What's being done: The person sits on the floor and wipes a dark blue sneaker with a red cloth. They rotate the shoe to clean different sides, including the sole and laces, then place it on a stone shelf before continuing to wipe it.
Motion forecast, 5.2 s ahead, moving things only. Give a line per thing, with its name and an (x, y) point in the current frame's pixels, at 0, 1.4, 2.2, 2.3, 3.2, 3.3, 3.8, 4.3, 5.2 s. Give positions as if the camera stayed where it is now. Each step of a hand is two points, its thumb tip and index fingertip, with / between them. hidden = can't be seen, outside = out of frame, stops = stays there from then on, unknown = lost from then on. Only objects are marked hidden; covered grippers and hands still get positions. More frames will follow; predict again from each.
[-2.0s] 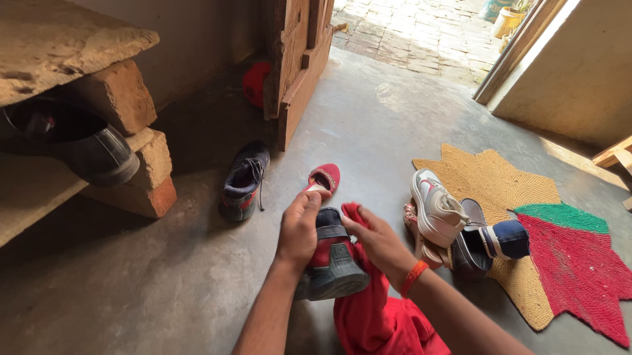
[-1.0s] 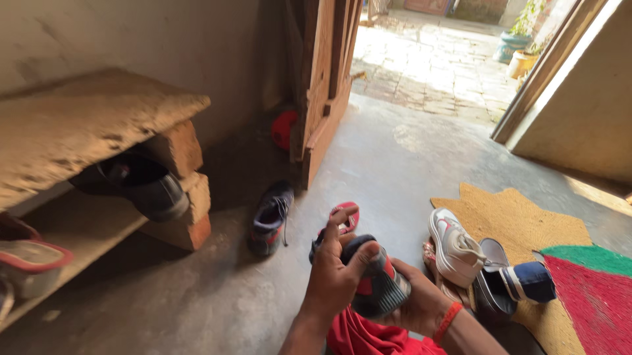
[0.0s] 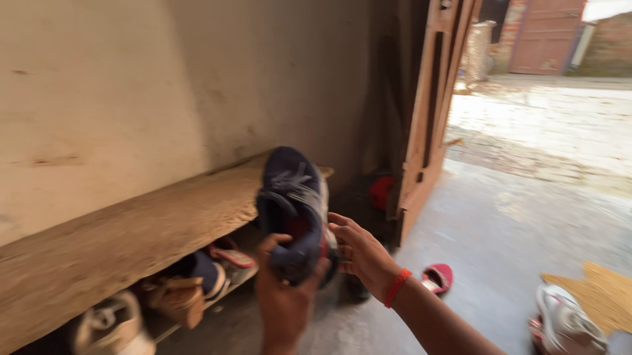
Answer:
dark blue sneaker with red heel: (293, 217) (109, 235) (99, 250) (99, 250) (99, 250) hidden hidden hidden hidden
dark blue sneaker with red heel: (355, 288) (355, 288) (355, 288) (355, 288) (355, 288) (355, 288) (355, 288) (418, 235) (549, 310)
red cloth: (460, 336) (460, 336) (460, 336) (460, 336) (460, 336) (460, 336) (460, 336) (462, 327) outside
left hand: (325, 262)/(290, 239) (122, 247)/(62, 234) (169, 205)/(57, 182) (194, 197)/(106, 169) (399, 247)/(365, 212) (406, 266)/(376, 229) (392, 304)/(385, 272) (388, 280)/(381, 274) (478, 337)/(476, 334)
right hand: (335, 226)/(322, 221) (196, 225)/(190, 228) (240, 215)/(231, 218) (259, 211)/(250, 212) (454, 233)/(441, 235) (465, 246)/(453, 250) (482, 323)/(482, 334) outside outside

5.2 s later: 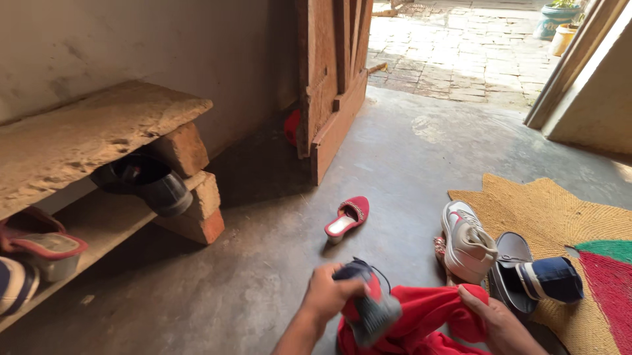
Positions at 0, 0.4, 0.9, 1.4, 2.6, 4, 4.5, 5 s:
dark blue sneaker with red heel: (367, 301) (416, 287) (381, 271) (351, 265) (341, 286) (348, 273) (355, 264) (319, 270)
red cloth: (430, 318) (436, 306) (414, 290) (393, 287) (359, 312) (368, 303) (366, 299) (366, 291)
left hand: (364, 288)/(364, 283) (411, 285)/(399, 294) (366, 246)/(368, 264) (338, 243)/(346, 264) (353, 247)/(359, 265) (361, 241)/(372, 245) (387, 264)/(386, 257) (376, 256)/(356, 252)
right hand: (467, 292)/(448, 298) (422, 321)/(414, 295) (391, 304)/(387, 283) (359, 284)/(373, 294) (353, 278)/(364, 263) (382, 267)/(395, 274) (395, 263)/(408, 250) (398, 245)/(388, 253)

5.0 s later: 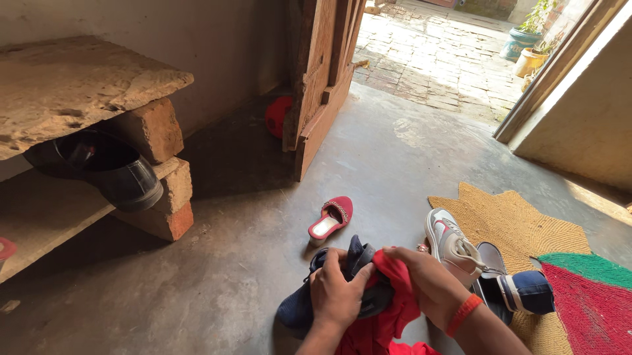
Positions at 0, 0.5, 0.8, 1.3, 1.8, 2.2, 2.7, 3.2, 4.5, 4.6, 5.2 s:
dark blue sneaker with red heel: (336, 289) (326, 287) (325, 288) (324, 290) (317, 291) (318, 291) (314, 291) (315, 287) (315, 279) (314, 278) (314, 268)
red cloth: (387, 316) (378, 311) (375, 319) (379, 321) (370, 331) (378, 325) (376, 330) (373, 334) (372, 339) (372, 338) (374, 349)
left hand: (373, 263)/(349, 256) (350, 253)/(344, 248) (354, 251)/(349, 255) (352, 253)/(351, 261) (348, 249)/(347, 256) (351, 251)/(351, 258) (352, 253)/(349, 256) (349, 246)/(345, 259) (344, 245)/(343, 254) (347, 245)/(343, 255) (328, 235)/(333, 251)
right hand: (394, 253)/(381, 259) (374, 260)/(360, 263) (367, 264)/(359, 262) (373, 247)/(368, 249) (367, 271)/(356, 261) (376, 256)/(365, 256) (374, 255)/(362, 255) (367, 254)/(355, 259) (361, 254)/(354, 254) (361, 250)/(357, 248) (345, 274)/(337, 274)

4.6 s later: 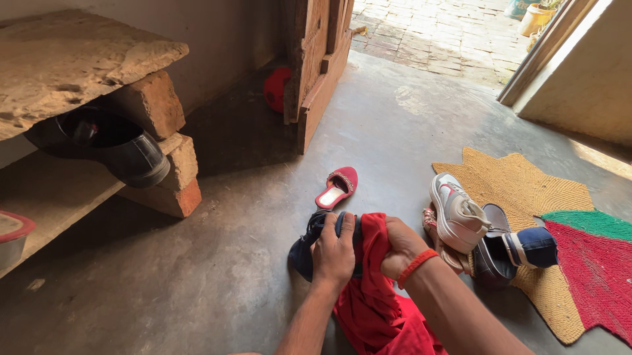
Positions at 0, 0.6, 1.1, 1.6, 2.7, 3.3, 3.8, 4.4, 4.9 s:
dark blue sneaker with red heel: (318, 247) (317, 237) (320, 242) (312, 238) (325, 234) (303, 229) (164, 284) outside hidden
red cloth: (375, 301) (378, 309) (374, 302) (370, 303) (379, 301) (385, 309) (320, 305) outside outside
left hand: (349, 213)/(345, 224) (331, 204)/(336, 220) (338, 208)/(337, 209) (330, 205)/(334, 219) (336, 206)/(344, 219) (318, 200)/(318, 218) (151, 246)/(167, 268) outside unknown
right hand: (363, 219)/(359, 216) (348, 241)/(340, 241) (354, 212)/(349, 211) (352, 226)/(338, 224) (354, 218)/(343, 221) (331, 231)/(318, 234) (197, 242)/(180, 255) outside outside

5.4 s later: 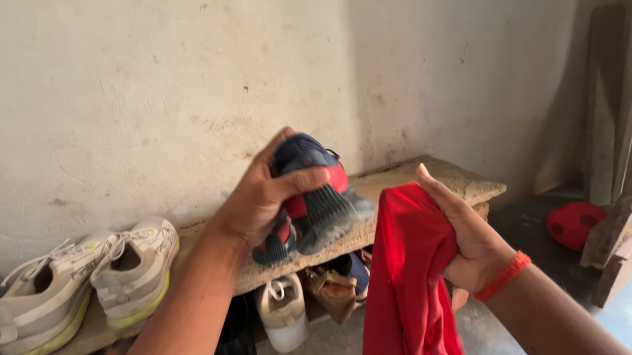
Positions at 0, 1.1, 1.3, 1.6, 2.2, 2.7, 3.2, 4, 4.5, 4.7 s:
dark blue sneaker with red heel: (318, 192) (335, 178) (339, 175) (341, 172) (401, 167) (499, 203) (576, 263) (620, 298) (520, 344) outside
red cloth: (410, 271) (361, 228) (386, 220) (412, 222) (433, 229) (522, 257) (582, 299) outside outside outside
left hand: (318, 179)/(308, 159) (309, 256)/(324, 246) (334, 264)/(320, 256) (345, 263)/(328, 258) (385, 255)/(387, 231) (507, 255)/(489, 229) (606, 307)/(559, 267) outside/(592, 245) (517, 331)/(497, 310) (494, 352)/(479, 333)
right hand: (426, 173)/(409, 196) (368, 243)/(374, 194) (384, 223)/(417, 172) (460, 159)/(436, 169) (448, 191)/(441, 159) (524, 221)/(529, 185) (585, 254)/(583, 219) outside/(601, 271) (595, 321)/(574, 345) (558, 341)/outside

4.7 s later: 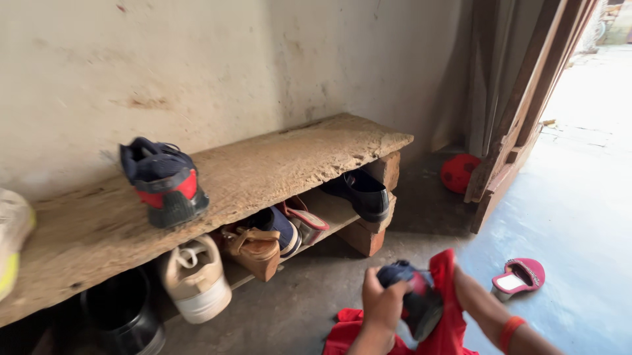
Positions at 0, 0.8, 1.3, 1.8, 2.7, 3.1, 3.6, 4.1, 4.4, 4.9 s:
dark blue sneaker with red heel: (413, 296) (391, 293) (391, 298) (390, 290) (373, 290) (373, 292) (381, 301) (381, 284) (389, 294) (391, 295)
red cloth: (442, 320) (423, 325) (423, 348) (429, 318) (405, 330) (402, 326) (413, 329) (394, 313) (423, 314) (422, 326)
left hand: (407, 283)/(395, 269) (390, 285)/(367, 266) (382, 286)/(362, 272) (391, 281)/(366, 280) (377, 275)/(356, 283) (372, 272)/(356, 282) (373, 274)/(357, 283) (375, 273)/(361, 281) stops
right hand: (454, 263)/(438, 280) (447, 283)/(424, 282) (447, 305)/(423, 308) (412, 296)/(401, 284) (385, 295)/(380, 284) (391, 295)/(388, 296) (397, 295)/(383, 275) (397, 308)/(396, 301) (445, 272)/(434, 268) (430, 278)/(432, 291)

